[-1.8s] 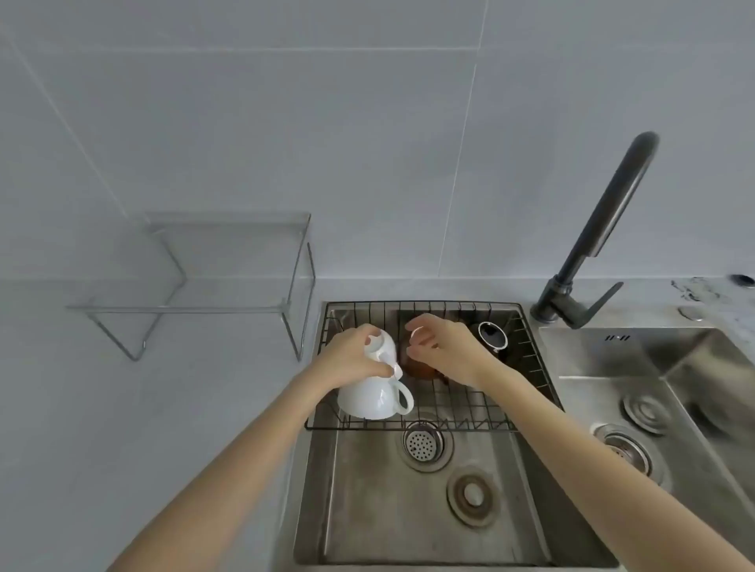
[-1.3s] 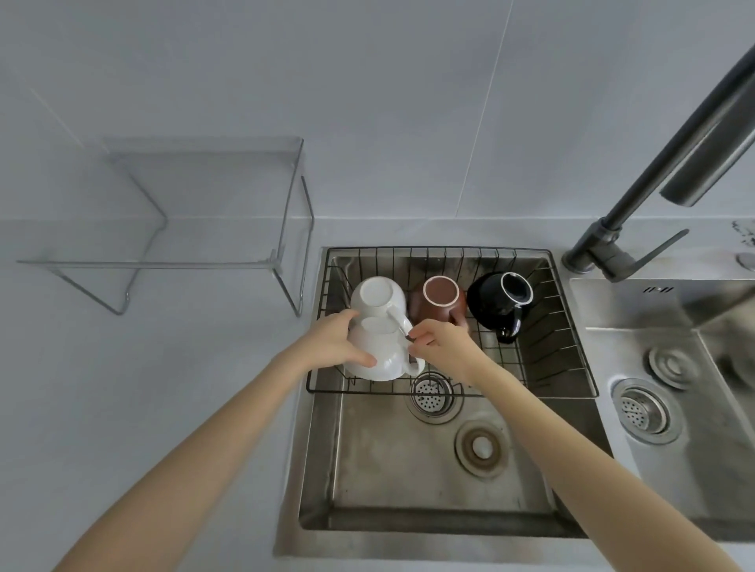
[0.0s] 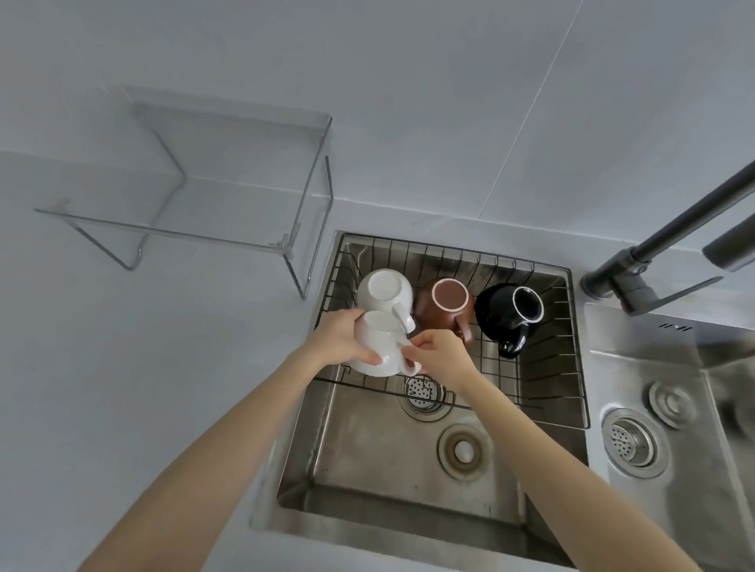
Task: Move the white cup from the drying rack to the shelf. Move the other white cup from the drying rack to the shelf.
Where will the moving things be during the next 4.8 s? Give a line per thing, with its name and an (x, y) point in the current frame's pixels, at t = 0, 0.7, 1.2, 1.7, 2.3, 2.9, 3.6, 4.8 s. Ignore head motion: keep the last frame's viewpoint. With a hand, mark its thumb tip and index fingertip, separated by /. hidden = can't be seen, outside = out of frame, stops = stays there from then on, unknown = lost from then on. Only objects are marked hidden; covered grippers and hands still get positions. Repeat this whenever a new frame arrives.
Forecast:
white cup: (380, 344) (259, 140) (146, 115) (168, 128) stops
white cup: (385, 292) (385, 292) (385, 292) (385, 292) (385, 292) (383, 293) (389, 303) (156, 115)
left hand: (384, 364)/(377, 320) (251, 183)/(227, 97) (125, 131)/(105, 83) (140, 139)/(125, 93) (182, 121)/(152, 48) (375, 315)/(385, 270) (380, 315)/(387, 260) (155, 144)/(112, 49)
right hand: (403, 350)/(406, 354) (282, 149)/(289, 149) (141, 103)/(152, 106) (160, 116)/(164, 116) (187, 87)/(196, 70) (407, 293)/(409, 283) (396, 312)/(402, 312) (158, 125)/(159, 124)

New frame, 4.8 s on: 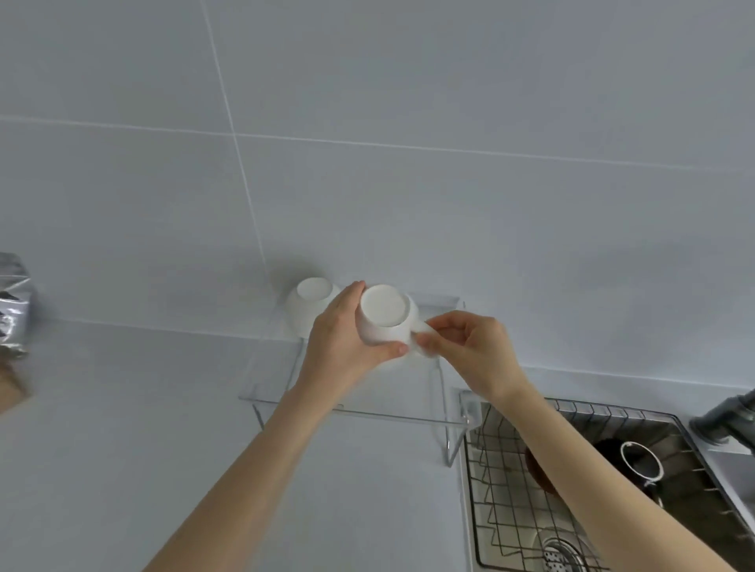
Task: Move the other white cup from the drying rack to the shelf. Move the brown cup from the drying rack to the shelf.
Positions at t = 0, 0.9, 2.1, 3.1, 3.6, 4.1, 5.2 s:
white cup: (387, 321) (295, 366) hidden hidden (287, 366) stops
brown cup: (539, 468) (539, 468) (569, 461) (578, 421) (496, 308) (409, 314) (393, 312)
left hand: (408, 348)/(370, 281) (308, 380)/(288, 329) (584, 491)/(566, 432) (606, 452)/(580, 386) (523, 339)/(502, 272) (427, 331)/(407, 285) (463, 323)/(443, 279)
right hand: (416, 335)/(418, 335) (318, 368)/(321, 360) (618, 492)/(615, 476) (620, 450)/(620, 443) (544, 330)/(546, 326) (443, 321)/(444, 319) (490, 321)/(482, 294)

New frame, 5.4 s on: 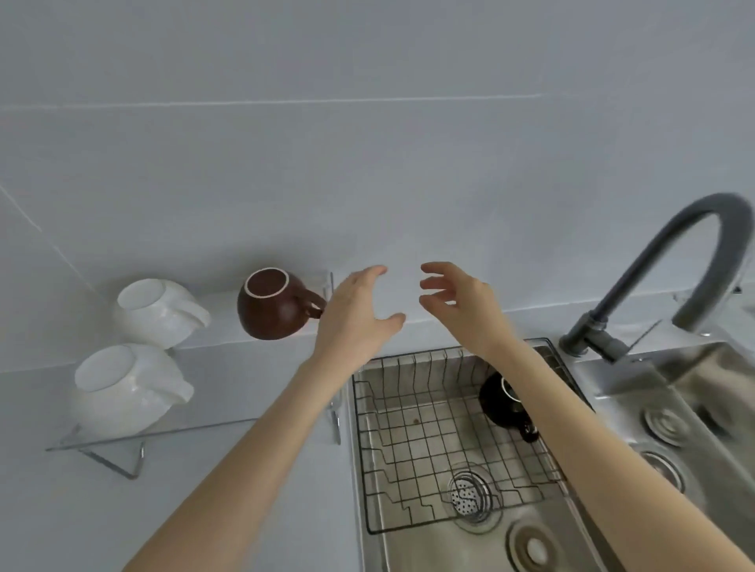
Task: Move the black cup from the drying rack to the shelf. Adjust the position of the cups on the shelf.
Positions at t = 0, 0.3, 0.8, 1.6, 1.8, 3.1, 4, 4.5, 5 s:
black cup: (505, 401) (505, 401) (523, 397) (519, 383) (512, 337) (273, 357) (269, 368) (266, 375) (266, 375)
left hand: (405, 312)/(386, 263) (521, 388)/(509, 347) (526, 420)/(518, 371) (535, 405)/(517, 356) (532, 364)/(517, 315) (294, 373)/(246, 341) (290, 375)/(238, 353) (268, 323)/(251, 269) (281, 318)/(270, 279)
right hand: (423, 293)/(418, 265) (556, 362)/(552, 334) (540, 425)/(545, 414) (545, 399)/(543, 398) (543, 352)/(543, 348) (307, 349)/(301, 343) (306, 349)/(302, 328) (309, 306)/(306, 294) (321, 293)/(313, 283)

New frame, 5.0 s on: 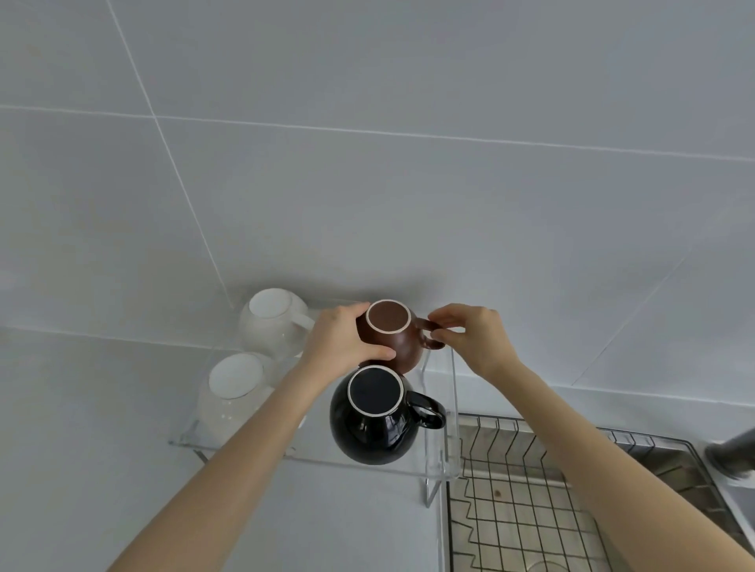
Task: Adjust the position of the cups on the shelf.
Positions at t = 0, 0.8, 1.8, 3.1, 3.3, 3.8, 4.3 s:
brown cup: (390, 334) (366, 337) stops
left hand: (396, 356)/(388, 311) (351, 339)/(341, 301) (236, 429)/(227, 368) (265, 343)/(269, 294) (268, 345)/(274, 301) (272, 340)/(264, 305) (275, 331)/(243, 272)
right hand: (439, 336)/(431, 324) (387, 327)/(380, 307) (282, 389)/(276, 378) (311, 334)/(312, 330) (314, 329)/(310, 325) (312, 326)/(306, 317) (317, 313)/(317, 284)

